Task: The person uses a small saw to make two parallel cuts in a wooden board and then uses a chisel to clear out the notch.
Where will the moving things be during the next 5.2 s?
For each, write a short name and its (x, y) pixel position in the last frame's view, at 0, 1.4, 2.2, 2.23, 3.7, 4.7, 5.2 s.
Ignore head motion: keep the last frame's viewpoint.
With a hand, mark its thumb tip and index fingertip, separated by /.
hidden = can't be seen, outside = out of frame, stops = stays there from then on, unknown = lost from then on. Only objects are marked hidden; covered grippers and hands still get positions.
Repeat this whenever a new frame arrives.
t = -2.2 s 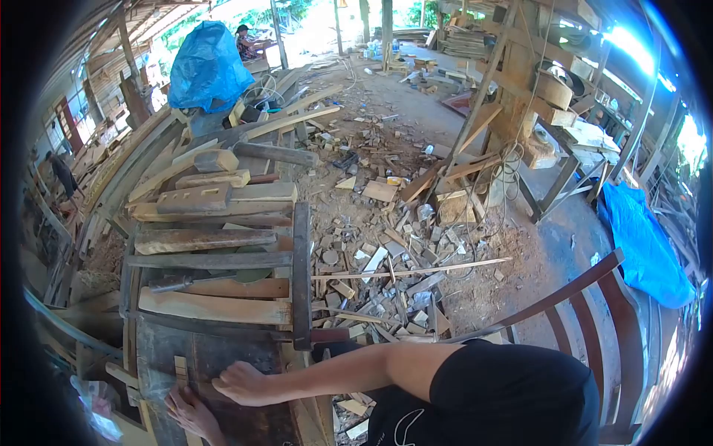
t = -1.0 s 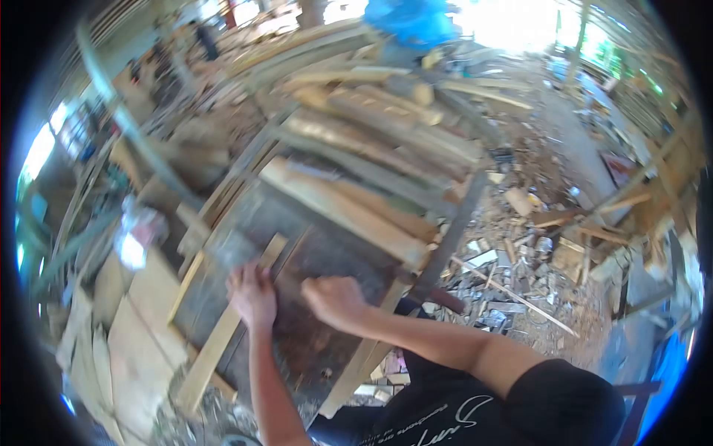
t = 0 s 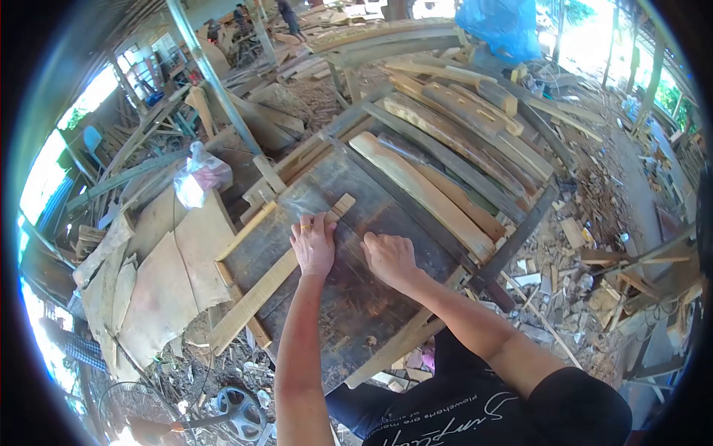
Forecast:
long light wooden board: (276, 275) (251, 244) stops
small thin-bladed hand saw: (352, 231) (309, 191) (293, 178) (293, 177) (300, 184) (292, 178) (304, 185)
left hand: (332, 226)/(323, 214) (303, 196)/(296, 189) (287, 182)/(287, 189) stops
right hand: (362, 244)/(372, 248) (329, 208)/(339, 209) (313, 192)/(318, 193) (313, 192)/(319, 194) (323, 202)/(329, 203) (312, 192)/(320, 194) (322, 200)/(331, 201)

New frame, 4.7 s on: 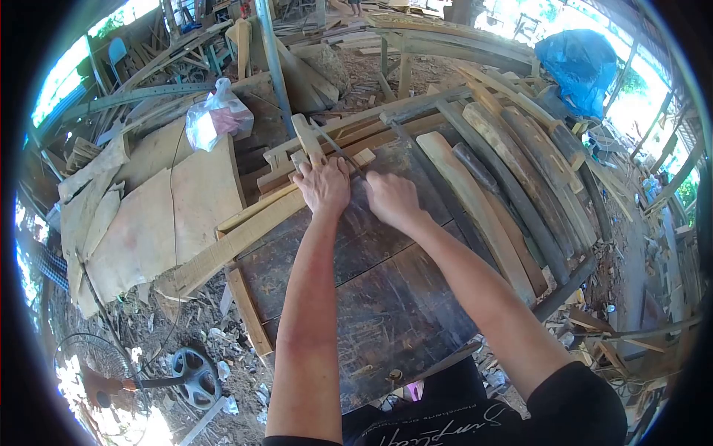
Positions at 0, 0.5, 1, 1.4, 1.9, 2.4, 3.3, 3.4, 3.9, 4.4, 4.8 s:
small thin-bladed hand saw: (346, 157) (360, 172) (358, 172) (356, 171) (345, 156) (343, 154) (351, 163) (362, 179) (358, 172) (349, 161) (346, 158)
right hand: (367, 184)/(375, 188) (379, 197)/(386, 201) (379, 199)/(388, 204) (377, 199)/(386, 204) (369, 186)/(377, 190) (367, 185)/(377, 188) (375, 192)/(383, 195) (386, 204)/(394, 207) (380, 196)/(388, 199) (369, 185)/(377, 186) (365, 181)/(373, 182)

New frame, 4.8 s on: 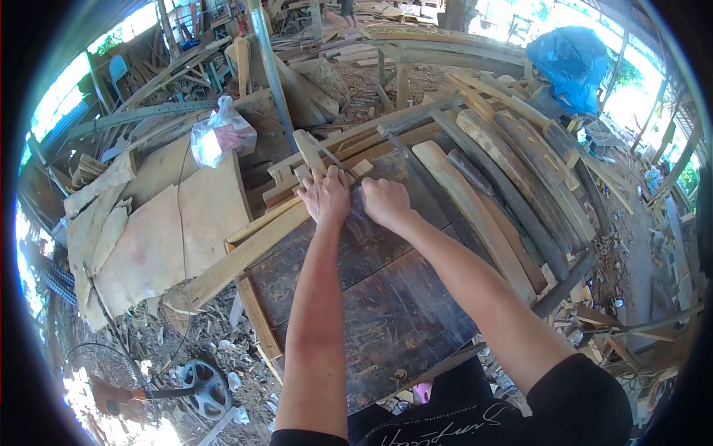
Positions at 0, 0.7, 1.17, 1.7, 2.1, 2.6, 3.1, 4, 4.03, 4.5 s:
small thin-bladed hand saw: (345, 171) (363, 184) (359, 182) (353, 175) (353, 174) (352, 171) (359, 181) (363, 188) stops
right hand: (364, 191)/(372, 192) (386, 211)/(393, 213) (383, 204)/(391, 206) (372, 197)/(381, 200) (371, 195)/(378, 199) (367, 194)/(375, 199) (377, 204)/(382, 207) (384, 214)/(387, 216) (385, 215)/(388, 217) (380, 210)/(388, 215)

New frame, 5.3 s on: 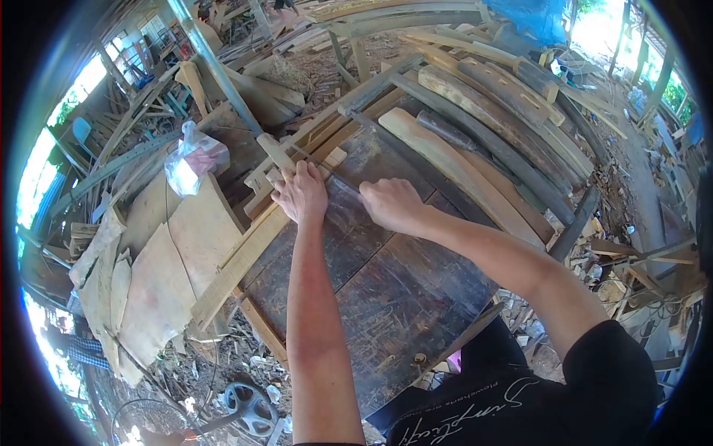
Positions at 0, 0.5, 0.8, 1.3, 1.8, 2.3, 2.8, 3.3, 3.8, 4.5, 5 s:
small thin-bladed hand saw: (338, 176) (334, 174) (336, 175) (342, 178) (334, 172) (321, 161) (319, 161) (323, 164) (336, 174) (339, 174) (325, 167)
right hand: (366, 197)/(368, 198) (364, 194)/(367, 196) (364, 196)/(368, 197) (371, 201)/(377, 202) (363, 192)/(365, 192) (351, 186)/(353, 187) (347, 184)/(350, 185) (354, 190)/(357, 190) (362, 197)/(366, 197) (369, 203)/(384, 191) (347, 186)/(358, 183)

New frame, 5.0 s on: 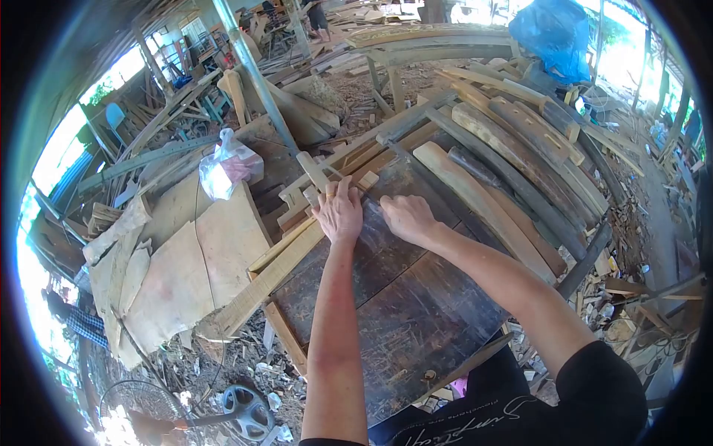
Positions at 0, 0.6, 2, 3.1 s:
long light wooden board: (291, 254) (291, 257) (294, 247) (313, 263)
small thin-bladed hand saw: (362, 191) (356, 189) (358, 190) (403, 228)
left hand: (352, 190)/(345, 180) (353, 191)/(349, 183) (350, 194)/(346, 195) (387, 232)/(381, 220)
right hand: (380, 210)/(391, 209) (372, 204)/(383, 204) (377, 210)/(385, 212) (411, 245)/(422, 249)

